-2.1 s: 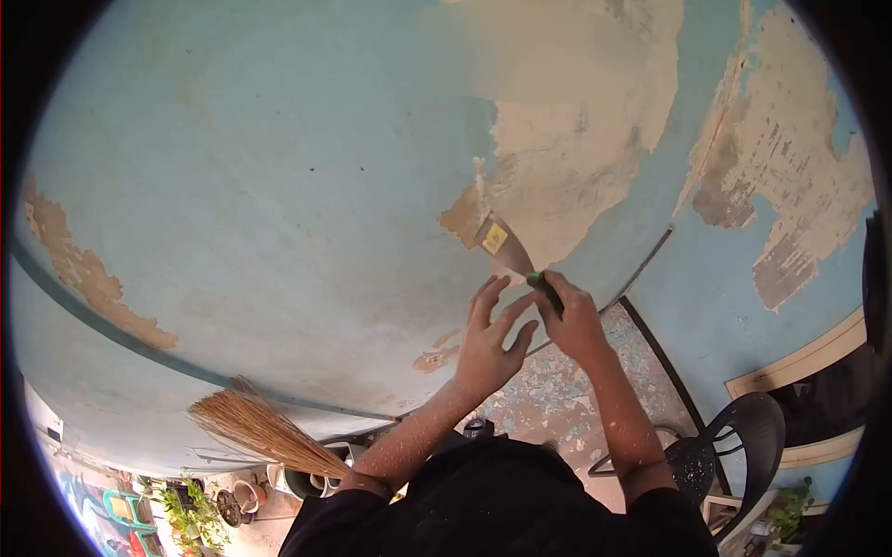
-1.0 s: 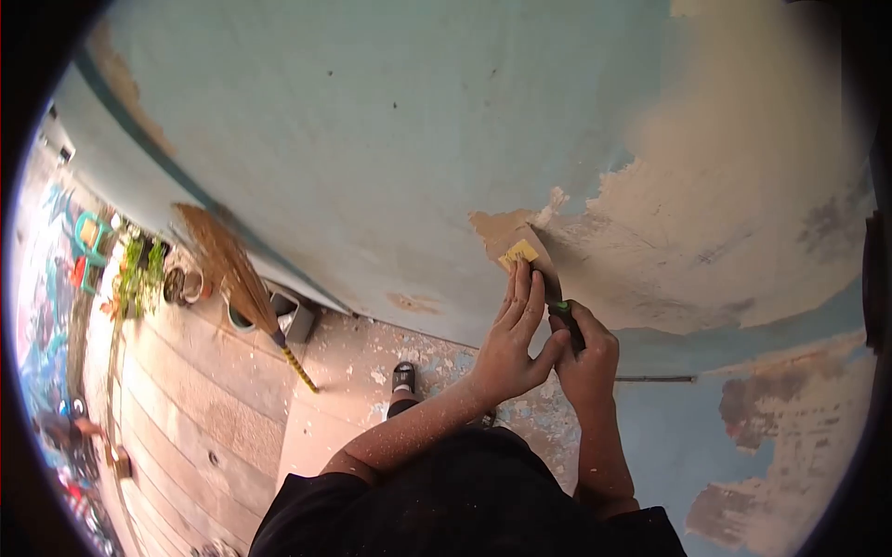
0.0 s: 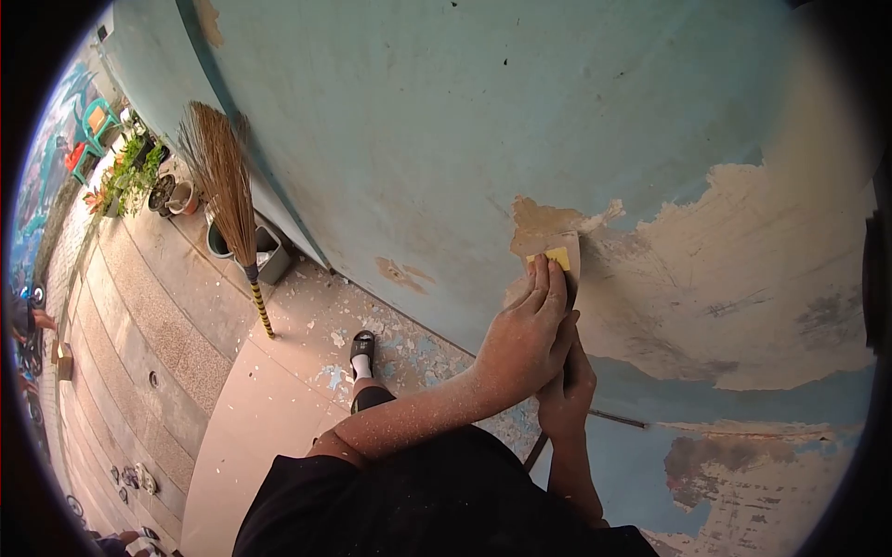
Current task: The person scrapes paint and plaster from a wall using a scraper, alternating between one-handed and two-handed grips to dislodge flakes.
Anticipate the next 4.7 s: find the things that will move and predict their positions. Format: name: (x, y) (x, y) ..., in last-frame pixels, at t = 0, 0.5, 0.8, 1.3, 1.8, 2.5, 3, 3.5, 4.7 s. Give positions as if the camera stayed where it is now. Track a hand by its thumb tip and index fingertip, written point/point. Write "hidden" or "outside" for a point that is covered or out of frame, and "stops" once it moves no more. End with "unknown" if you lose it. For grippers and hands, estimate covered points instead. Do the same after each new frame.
metal paint scraper with green-black handle and yellow label: (560, 283) (557, 286) (560, 283) (555, 274) (537, 254) (509, 232) (563, 275) (582, 305) (605, 291)
left hand: (570, 314)/(552, 259) (568, 314)/(546, 259) (570, 310)/(556, 258) (566, 307)/(552, 252) (548, 288)/(528, 230) (517, 259)/(502, 201) (560, 312)/(560, 252) (580, 344)/(592, 285) (606, 310)/(614, 258)
right hand: (553, 350)/(568, 309) (557, 341)/(566, 303) (558, 332)/(567, 297) (556, 336)/(564, 303) (536, 323)/(547, 288) (503, 294)/(520, 262) (543, 338)/(542, 347) (546, 359)/(551, 358) (576, 332)/(581, 333)

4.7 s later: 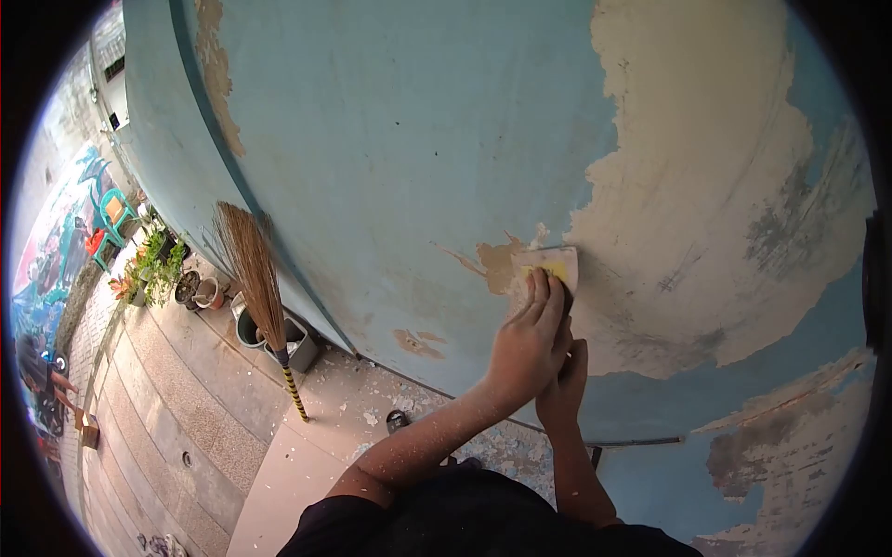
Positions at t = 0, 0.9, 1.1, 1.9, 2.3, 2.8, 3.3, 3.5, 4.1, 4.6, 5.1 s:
metal paint scraper with green-black handle and yellow label: (555, 295) (509, 251) (501, 257) (453, 249) (511, 251) (513, 251) (537, 257) (538, 266) (506, 233) (512, 259) (530, 286)
left hand: (560, 311)/(550, 266) (519, 273)/(497, 228) (514, 282)/(493, 239) (467, 273)/(444, 233) (524, 282)/(500, 230) (522, 280)/(501, 233) (551, 288)/(529, 239) (549, 293)/(527, 245) (523, 265)/(497, 218) (518, 278)/(489, 236) (540, 315)/(517, 268)
right hand: (540, 333)/(549, 336) (508, 307)/(524, 308) (503, 319)/(518, 318) (469, 306)/(489, 301) (508, 308)/(527, 305) (506, 317)/(527, 304) (541, 318)/(557, 318) (544, 323)/(556, 323) (515, 296)/(530, 295) (521, 320)/(534, 313) (533, 339)/(545, 333)

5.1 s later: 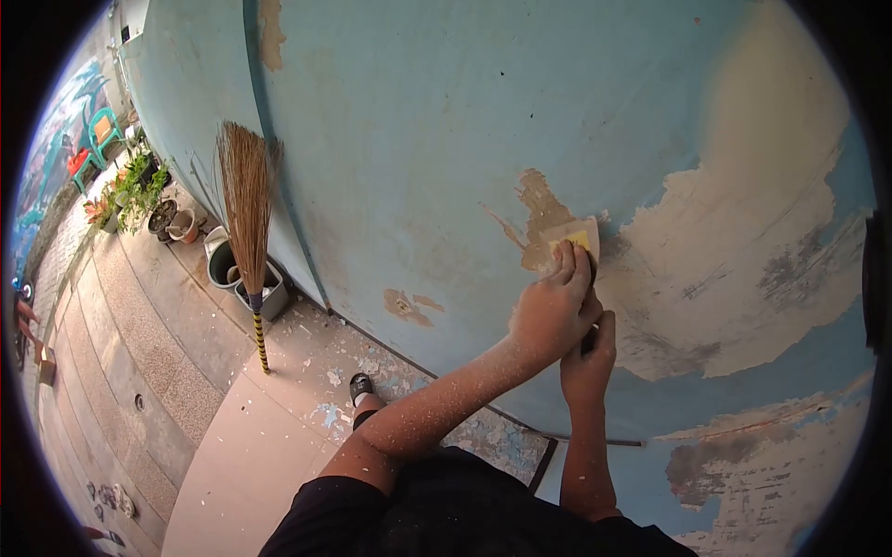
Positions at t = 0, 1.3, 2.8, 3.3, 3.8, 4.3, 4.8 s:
metal paint scraper with green-black handle and yellow label: (580, 267) (520, 237) (519, 236) (575, 286) (530, 239) (524, 267) (506, 270)
left hand: (584, 296)/(572, 247) (532, 264)/(517, 220) (537, 268)/(520, 226) (583, 303)/(575, 261) (543, 270)/(524, 234) (535, 284)/(520, 246) (516, 287)/(504, 253)
right hand: (573, 319)/(583, 315) (520, 298)/(537, 299) (523, 297)/(538, 301) (565, 326)/(578, 332) (543, 307)/(551, 309) (521, 305)/(528, 306) (513, 317)/(518, 321)

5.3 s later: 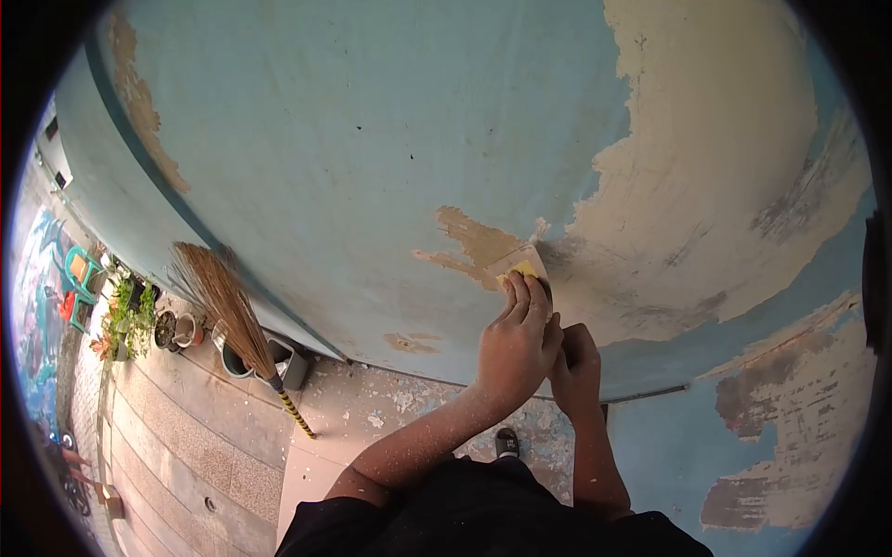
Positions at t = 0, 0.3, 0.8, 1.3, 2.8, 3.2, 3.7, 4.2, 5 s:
metal paint scraper with green-black handle and yellow label: (534, 290) (539, 250) (532, 249) (557, 277) (593, 271) (584, 270) (567, 284) (543, 267) (529, 213)
left hand: (550, 318)/(532, 276) (558, 284)/(536, 231) (550, 281)/(522, 237) (572, 307)/(564, 262) (610, 305)/(611, 255) (592, 306)/(586, 259) (583, 330)/(570, 285) (591, 321)/(551, 263) (585, 299)/(540, 219)
right hand: (553, 341)/(554, 341) (556, 316)/(559, 313) (550, 314)/(559, 312) (550, 339)/(559, 333) (579, 328)/(591, 326) (596, 324)/(596, 328) (573, 330)/(571, 334) (546, 318)/(547, 321) (536, 294)/(530, 263)

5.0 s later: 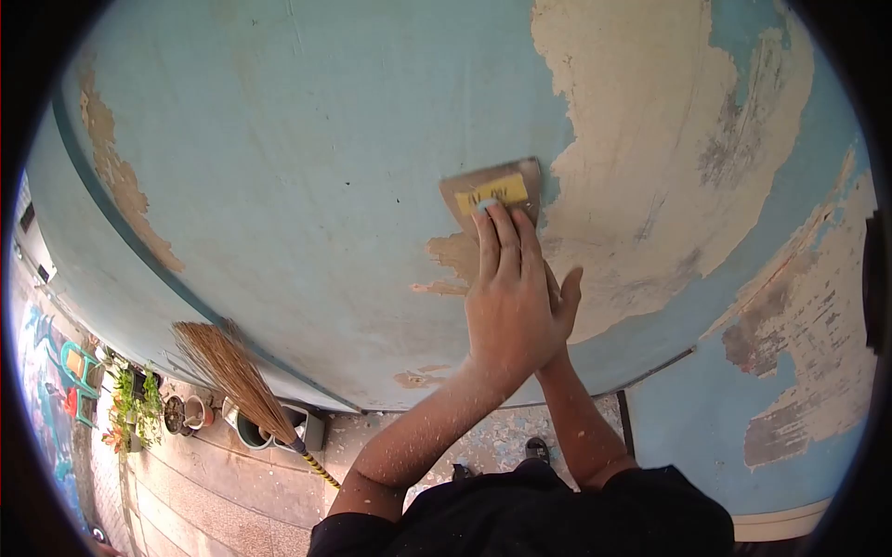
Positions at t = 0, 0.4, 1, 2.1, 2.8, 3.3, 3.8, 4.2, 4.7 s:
metal paint scraper with green-black handle and yellow label: (506, 227) (500, 309) (505, 342) (414, 253) (557, 355) (714, 90) (696, 43) (652, 29) (664, 50)
left hand: (572, 287)/(518, 229) (553, 345)/(514, 298) (548, 383)/(510, 335) (477, 331)/(416, 273) (576, 391)/(566, 334) (726, 125)/(747, 81) (689, 53)/(689, 40) (663, 50)/(655, 33) (688, 66)/(676, 50)
right hand: (529, 296)/(517, 272) (517, 398)/(521, 374) (515, 384)/(518, 374) (429, 288)/(441, 298) (566, 394)/(564, 390) (794, 138)/(791, 125) unknown

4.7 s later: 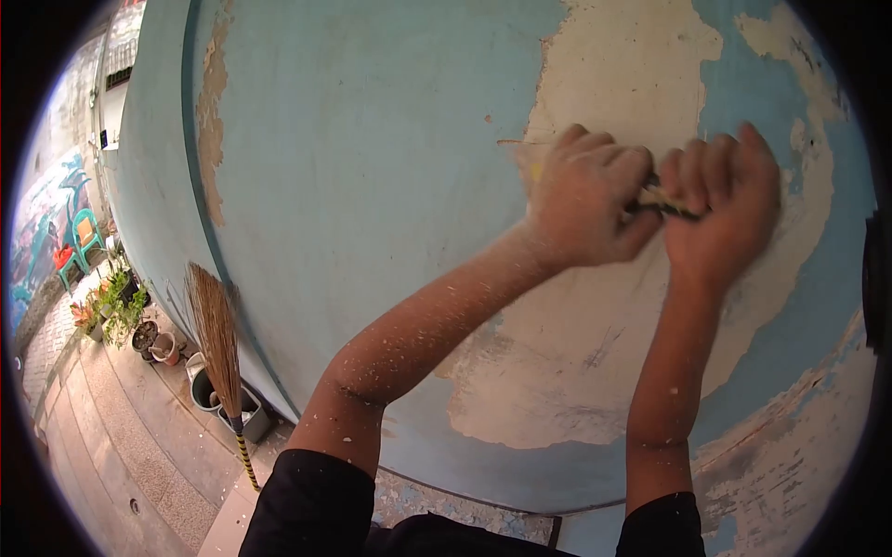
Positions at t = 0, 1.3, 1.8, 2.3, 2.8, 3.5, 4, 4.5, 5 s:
metal paint scraper with green-black handle and yellow label: (602, 188) (584, 188) (516, 170) (528, 205) (500, 165) (462, 163) (470, 197) (479, 178) (462, 173)
left hand: (643, 206)/(629, 190) (614, 214)/(602, 195) (551, 200)/(534, 183) (557, 225)/(541, 206) (542, 189)/(523, 169) (525, 183)/(503, 169) (525, 202)/(500, 188) (527, 190)/(500, 176) (515, 185)/(490, 175)
right hand: (744, 134)/(738, 208) (714, 139)/(712, 202) (638, 110)/(638, 167) (651, 140)/(654, 208) (599, 78)/(617, 135) (535, 34)/(560, 107) (559, 106)/(580, 173) (558, 59)/(590, 129) (542, 43)/(568, 119)

